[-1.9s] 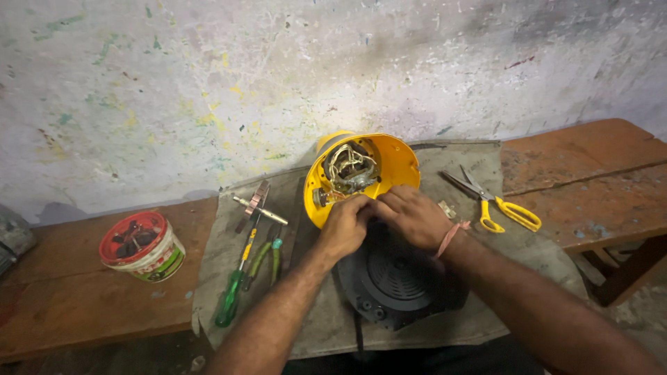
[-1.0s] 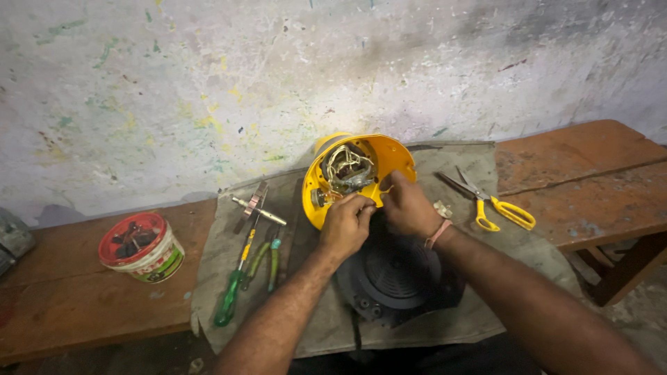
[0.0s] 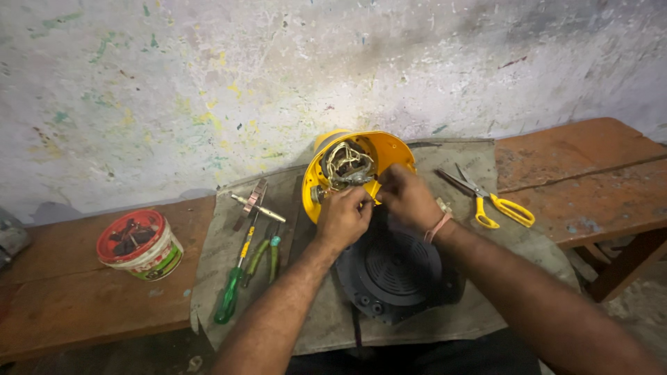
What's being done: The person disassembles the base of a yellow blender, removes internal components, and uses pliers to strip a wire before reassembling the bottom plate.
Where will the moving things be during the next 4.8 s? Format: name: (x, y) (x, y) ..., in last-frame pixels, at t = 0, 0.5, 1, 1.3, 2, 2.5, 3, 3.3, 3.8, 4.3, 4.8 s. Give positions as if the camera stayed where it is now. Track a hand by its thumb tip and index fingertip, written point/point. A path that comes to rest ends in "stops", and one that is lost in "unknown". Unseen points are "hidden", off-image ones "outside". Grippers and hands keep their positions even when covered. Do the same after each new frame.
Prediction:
left hand: (370, 203)/(366, 201) (373, 206)/(373, 199) (372, 221)/(374, 216) (373, 221)/(371, 217) (373, 225)/(369, 226) (374, 224)/(370, 226) (376, 223)/(372, 224) (377, 222)/(373, 223) (381, 221)/(374, 223) stops
right hand: (383, 195)/(384, 182) (380, 194)/(382, 181) (408, 218)/(414, 194) (389, 232)/(389, 201) (385, 226)/(388, 202) stops

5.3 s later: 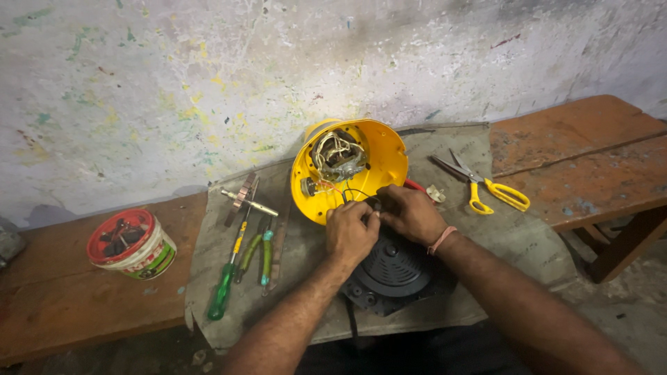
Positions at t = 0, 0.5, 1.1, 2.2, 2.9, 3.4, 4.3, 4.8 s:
left hand: (376, 214)/(371, 217) (377, 213)/(370, 215) (376, 219)/(370, 211) (369, 218)/(365, 215) (374, 216)/(371, 214) (372, 214)/(367, 213) (364, 206)/(364, 204) (365, 206)/(360, 202)
right hand: (381, 216)/(379, 195) (382, 218)/(378, 196) (382, 216)/(375, 206) (383, 218)/(382, 206) (396, 212)/(392, 203) (392, 222)/(390, 210) (381, 206)/(379, 198) (379, 200)/(379, 194)

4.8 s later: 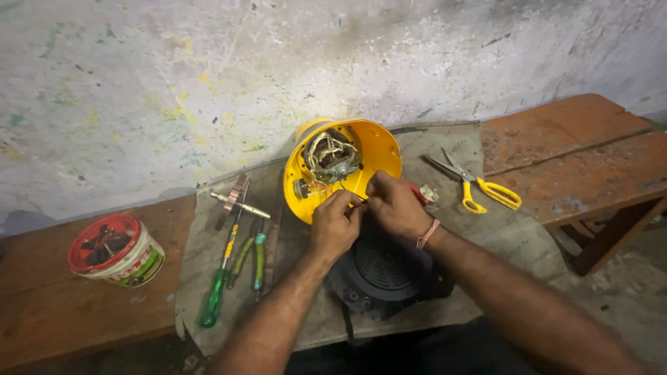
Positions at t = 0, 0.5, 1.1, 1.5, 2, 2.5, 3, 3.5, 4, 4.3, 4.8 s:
thin black wire: (356, 196) (344, 188) (355, 194) (358, 191) (352, 187) (358, 193) (348, 188) (350, 192) stops
left hand: (361, 206)/(357, 202) (354, 204)/(355, 198) (356, 197)/(349, 200) (361, 199)/(359, 193) (359, 198)/(352, 199) (359, 200)/(355, 198) (358, 212)/(358, 210) (360, 210)/(360, 206) (360, 212)/(360, 205) (362, 213)/(360, 211) (365, 217)/(360, 216)
right hand: (375, 200)/(375, 194) (368, 213)/(356, 194) (368, 194)/(369, 186) (368, 186)/(370, 177) (364, 194)/(357, 184) (370, 193)/(375, 186) (387, 190)/(391, 186) (367, 204)/(369, 207) (379, 213)/(381, 192) (375, 221)/(377, 207) (374, 222)/(375, 203)

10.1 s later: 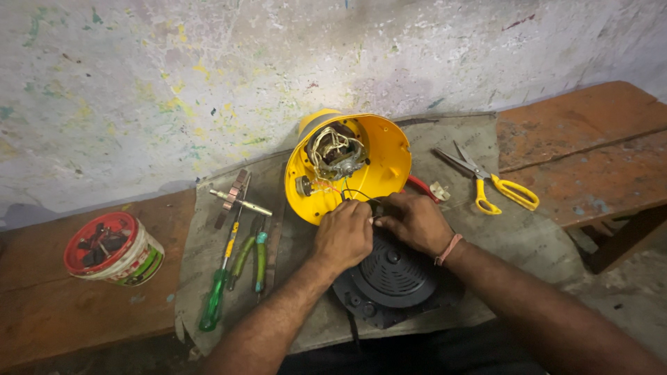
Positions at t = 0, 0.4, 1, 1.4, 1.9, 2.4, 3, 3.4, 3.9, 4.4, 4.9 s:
thin black wire: (355, 191) (356, 190) (356, 190) (355, 190) (351, 194) (354, 198) (359, 206) (363, 202) (359, 201) (358, 199) (364, 197)
right hand: (381, 224)/(380, 203) (380, 224)/(379, 204) (381, 223)/(379, 204) (379, 225)/(376, 197) (381, 228)/(382, 199) (372, 228)/(354, 211) (370, 192)/(372, 181) (379, 186)/(383, 177) (375, 236)/(371, 221) (385, 234)/(366, 225) (385, 234)/(393, 201)

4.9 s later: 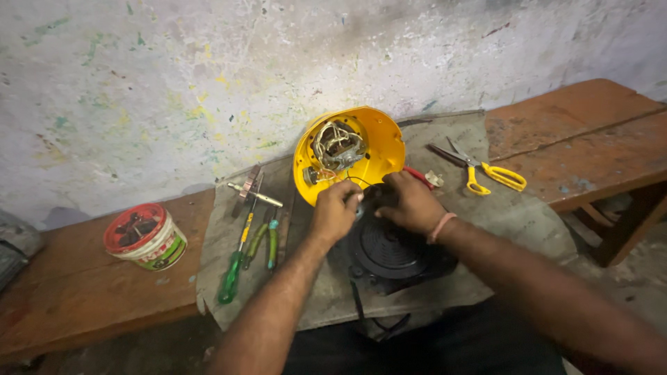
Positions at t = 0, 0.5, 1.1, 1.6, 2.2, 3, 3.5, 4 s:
black blender base plate: (396, 236) (383, 217) stops
thin black wire: (357, 179) (354, 179) (347, 174) stops
left hand: (359, 195)/(358, 191) (354, 186)/(351, 184) (359, 191)/(357, 189) (362, 186)/(358, 186) (360, 185)/(357, 185) (364, 181)/(358, 180) stops
right hand: (377, 211)/(383, 182) (369, 184)/(370, 164) (411, 182)/(412, 175) stops

